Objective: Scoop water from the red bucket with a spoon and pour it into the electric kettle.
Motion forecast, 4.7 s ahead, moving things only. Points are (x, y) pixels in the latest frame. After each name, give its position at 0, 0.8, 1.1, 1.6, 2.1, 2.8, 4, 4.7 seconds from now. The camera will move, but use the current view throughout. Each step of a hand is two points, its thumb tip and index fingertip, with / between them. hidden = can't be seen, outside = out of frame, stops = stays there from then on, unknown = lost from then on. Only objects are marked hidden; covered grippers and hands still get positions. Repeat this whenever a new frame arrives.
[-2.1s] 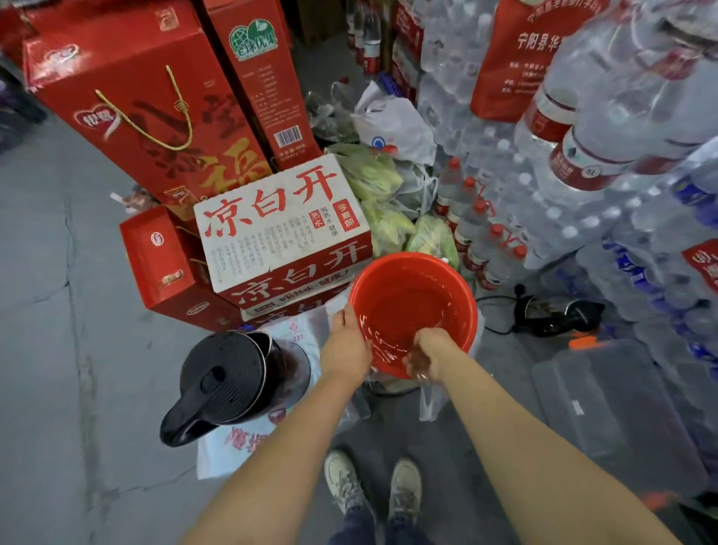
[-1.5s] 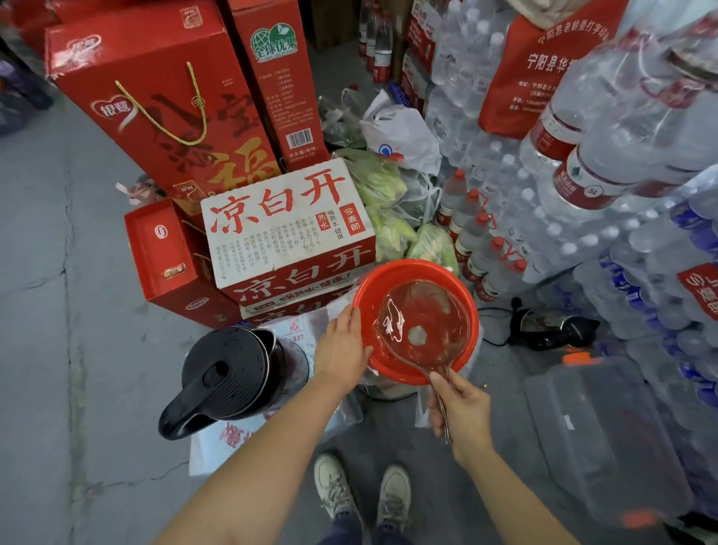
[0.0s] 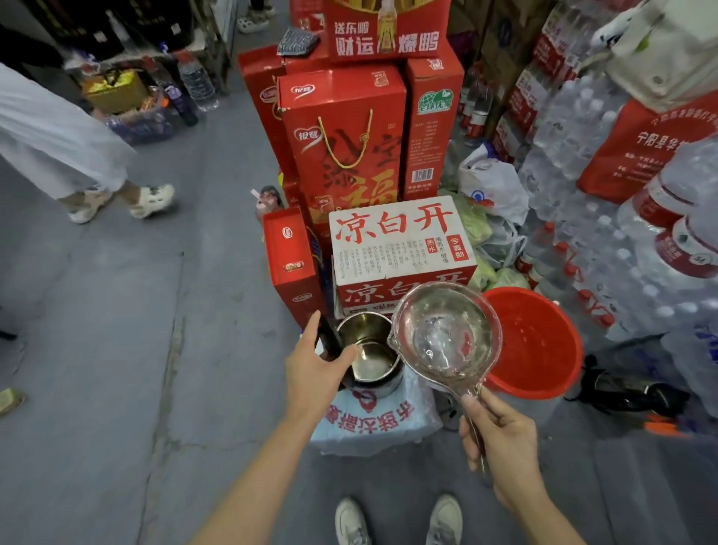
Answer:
clear plastic water ladle: (447, 336) (426, 326) (426, 321) (422, 314) (386, 319) (541, 342) (507, 331) (432, 311)
left hand: (356, 345)/(323, 308) (332, 349)/(308, 306) (333, 348)/(306, 304) (330, 335)/(307, 301) (326, 334)/(305, 304) (322, 332)/(306, 311) stops
right hand: (464, 398)/(461, 377) (441, 380)/(439, 357) (437, 379)/(441, 349) (439, 371)/(448, 340) (442, 405)/(426, 358) (564, 379)/(555, 332) (538, 390)/(564, 348) (459, 362)/(472, 323)

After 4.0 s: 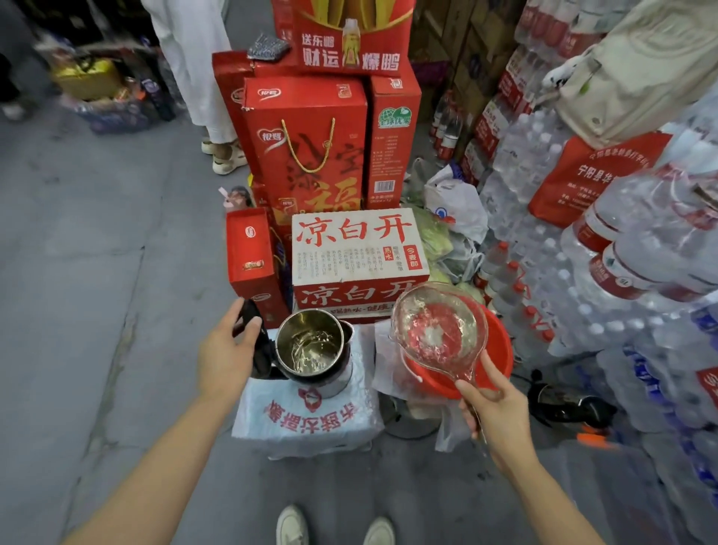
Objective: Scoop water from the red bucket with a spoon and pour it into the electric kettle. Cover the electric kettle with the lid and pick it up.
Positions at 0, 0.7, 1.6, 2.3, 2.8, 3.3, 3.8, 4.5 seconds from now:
clear plastic water ladle: (440, 333) (371, 309) (345, 306) (322, 302) (452, 325) (458, 352) (450, 352) (450, 352)
left hand: (257, 319)/(244, 298) (255, 322)/(241, 297) (255, 323)/(240, 298) (256, 327)/(239, 298) (300, 350)/(261, 303) (340, 390)/(327, 346) (289, 383)/(300, 353) (267, 362)/(266, 345)
right hand: (458, 386)/(485, 349) (387, 357)/(399, 319) (359, 362)/(361, 329) (365, 378)/(343, 335) (433, 368)/(468, 358) (460, 382)/(472, 379) (389, 387)/(400, 364) (342, 371)/(353, 355)

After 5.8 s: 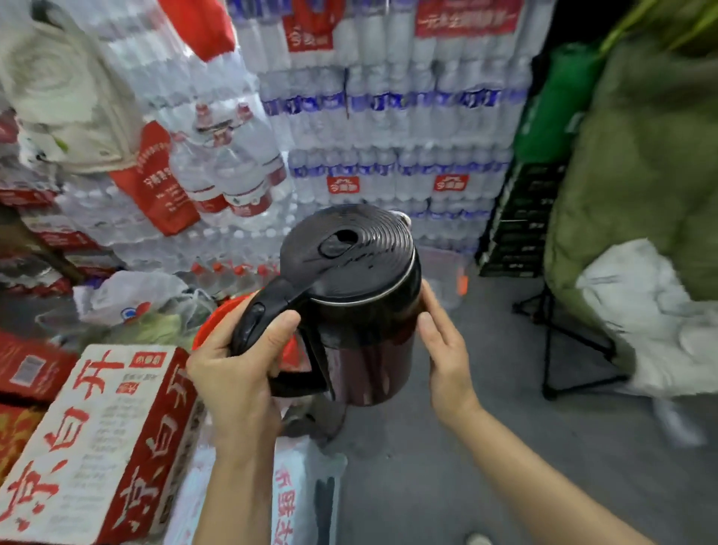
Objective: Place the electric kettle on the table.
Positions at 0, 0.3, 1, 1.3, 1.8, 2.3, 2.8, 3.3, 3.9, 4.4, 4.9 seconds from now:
black and dark red electric kettle: (350, 303) (566, 237) outside outside outside hidden hidden hidden hidden outside outside
left hand: (291, 316)/(273, 310) (504, 210)/(477, 213) outside outside outside outside unknown
right hand: (416, 316)/(421, 280) (615, 264)/(622, 226) outside outside outside unknown

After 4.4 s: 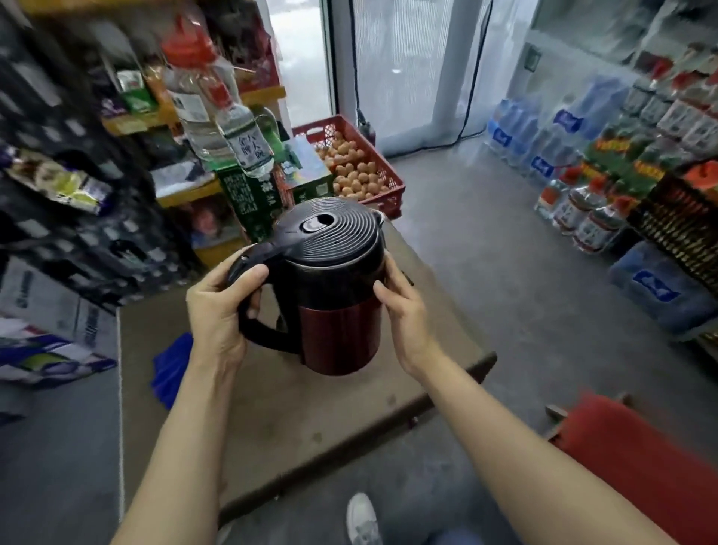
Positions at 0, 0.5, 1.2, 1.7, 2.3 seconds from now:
black and dark red electric kettle: (330, 285) (310, 254) (296, 275) (296, 279) (308, 285)
left hand: (263, 266)/(259, 247) (256, 248)/(236, 245) (253, 279)/(233, 274) (257, 297)/(239, 286) (281, 314)/(264, 302)
right hand: (372, 290)/(373, 253) (337, 241)/(323, 219) (318, 252)/(302, 238) (327, 264)/(310, 250) (332, 254)/(320, 249)

